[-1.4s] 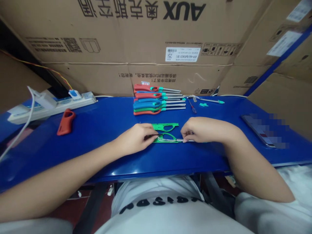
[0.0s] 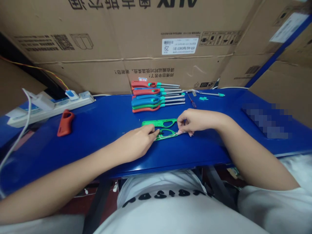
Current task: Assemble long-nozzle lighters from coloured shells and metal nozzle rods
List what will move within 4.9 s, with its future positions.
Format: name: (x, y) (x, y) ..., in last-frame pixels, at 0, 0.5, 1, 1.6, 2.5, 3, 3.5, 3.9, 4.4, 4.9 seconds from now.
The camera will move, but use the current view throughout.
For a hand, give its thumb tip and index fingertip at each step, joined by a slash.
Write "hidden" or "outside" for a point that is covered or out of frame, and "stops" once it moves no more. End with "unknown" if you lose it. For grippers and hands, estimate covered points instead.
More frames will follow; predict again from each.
green lighter shell half: (163, 135) (158, 136) (156, 136) (159, 135) (159, 135) (159, 131) (161, 132) (162, 132) (162, 132) (155, 136)
metal nozzle rod with teal tip: (179, 133) hidden hidden hidden hidden (181, 123) (186, 127) (188, 127) (186, 128) hidden
small teal plastic trigger: (203, 99) (203, 99) (203, 99) (203, 99) (203, 99) (203, 98) (203, 98) (178, 118) (176, 122) (162, 132)
right hand: (178, 134)/(184, 133) (171, 137)/(168, 134) (171, 136)/(166, 135) (168, 137)/(170, 133) (170, 135)/(169, 132) (179, 108)/(178, 109) (201, 97)/(203, 99) (176, 117)/(182, 114) (180, 123)/(182, 124) (170, 131)/(171, 134)

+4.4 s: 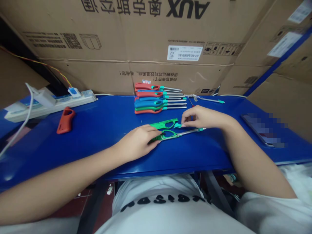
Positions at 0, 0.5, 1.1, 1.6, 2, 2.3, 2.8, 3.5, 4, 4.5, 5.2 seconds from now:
green lighter shell half: (165, 135) (158, 138) stops
metal nozzle rod with teal tip: (188, 132) hidden hidden hidden hidden hidden hidden (177, 136) (177, 138) (176, 140) hidden
small teal plastic trigger: (178, 125) (165, 135) (164, 136) (163, 137) (164, 137) (163, 137) (164, 136) (164, 138) stops
right hand: (182, 127)/(184, 128) (172, 134)/(173, 138) (172, 136)/(175, 141) (171, 137)/(174, 141) (171, 137)/(173, 140) (171, 136)/(174, 141) (168, 140)/(167, 130) (168, 143)/(171, 141) (168, 143)/(171, 141) (170, 144)/(172, 142) (168, 142)/(167, 140)

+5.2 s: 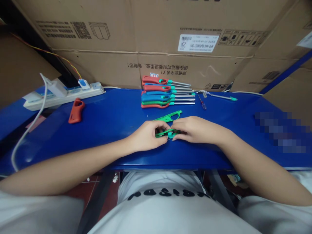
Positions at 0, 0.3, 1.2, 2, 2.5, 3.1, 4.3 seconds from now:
green lighter shell half: (165, 133) (165, 132) (167, 129) (166, 128) (165, 128) (163, 127) (163, 122)
small teal plastic trigger: (170, 135) (170, 133) (170, 129) (169, 128) (169, 128) (168, 127) (167, 122)
left hand: (167, 138)/(171, 134) (165, 138)/(172, 132) (161, 129)/(166, 129) (163, 130)/(166, 128) (165, 130)/(169, 126) (167, 130)/(167, 128) (165, 126)/(164, 119)
right hand: (173, 138)/(173, 136) (174, 137)/(170, 134) (172, 133)/(170, 129) (170, 133)/(172, 129) (171, 132)/(175, 129) (171, 131)/(172, 127) (173, 125)/(168, 122)

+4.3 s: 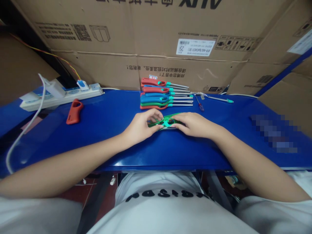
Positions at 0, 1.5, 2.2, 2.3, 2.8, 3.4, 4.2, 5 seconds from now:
green lighter shell half: (162, 124) (162, 132) (162, 136) (163, 136) (165, 134) (164, 135) (162, 135) (160, 136)
small teal plastic trigger: (166, 124) (165, 128) (164, 134) stops
left hand: (163, 127)/(162, 120) (158, 130)/(160, 129) (162, 131)/(163, 126) (162, 131)/(164, 126) (162, 131)/(166, 130) (163, 132)/(165, 131) (161, 141)/(162, 130) (163, 140)/(162, 135)
right hand: (172, 126)/(167, 124) (172, 128)/(171, 132) (169, 133)/(169, 130) (173, 134)/(172, 126) (184, 131)/(185, 133) (182, 135)/(186, 135) (176, 137)/(174, 132) (171, 135)/(171, 137)

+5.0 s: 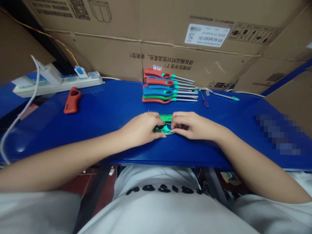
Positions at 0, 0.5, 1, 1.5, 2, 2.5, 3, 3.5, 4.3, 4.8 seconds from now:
green lighter shell half: (162, 131) (163, 131) (171, 131) (169, 128) (174, 132) (176, 133) (176, 131) (176, 131) (175, 126) (172, 125)
metal nozzle rod with teal tip: hidden hidden hidden hidden (201, 129) (202, 129) (193, 131) (199, 134) (201, 128) (201, 128)
small teal plastic trigger: (166, 129) (166, 131) (171, 133) (171, 128) (174, 131) (177, 133) (176, 131) (176, 131) (174, 126) (174, 125)
left hand: (165, 136)/(163, 130) (165, 135)/(168, 127) (168, 133)/(171, 133) (164, 127)/(167, 130) (168, 131)/(171, 128) (168, 140)/(174, 132) (168, 136)/(174, 131) (166, 135)/(173, 131) (166, 129)/(174, 125) (163, 129)/(169, 122)
right hand: (174, 131)/(174, 133) (170, 135)/(172, 125) (171, 137)/(172, 133) (174, 132)/(177, 130) (195, 97)/(196, 93) (210, 102)/(211, 103) (193, 133)/(196, 132) (194, 134)/(198, 136) (211, 101)/(205, 94) (212, 98)/(213, 97)

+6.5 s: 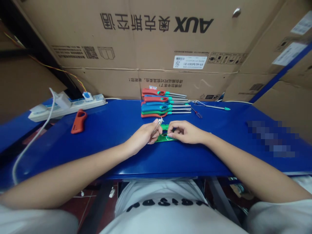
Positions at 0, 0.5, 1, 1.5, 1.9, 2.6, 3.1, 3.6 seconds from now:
small igniter with thin wires: (160, 122) (163, 127) (165, 126) stops
left hand: (163, 119)/(158, 133) (163, 125)/(157, 129) stops
right hand: (168, 136)/(170, 136) (170, 137)/(171, 134) (168, 130)/(171, 131) stops

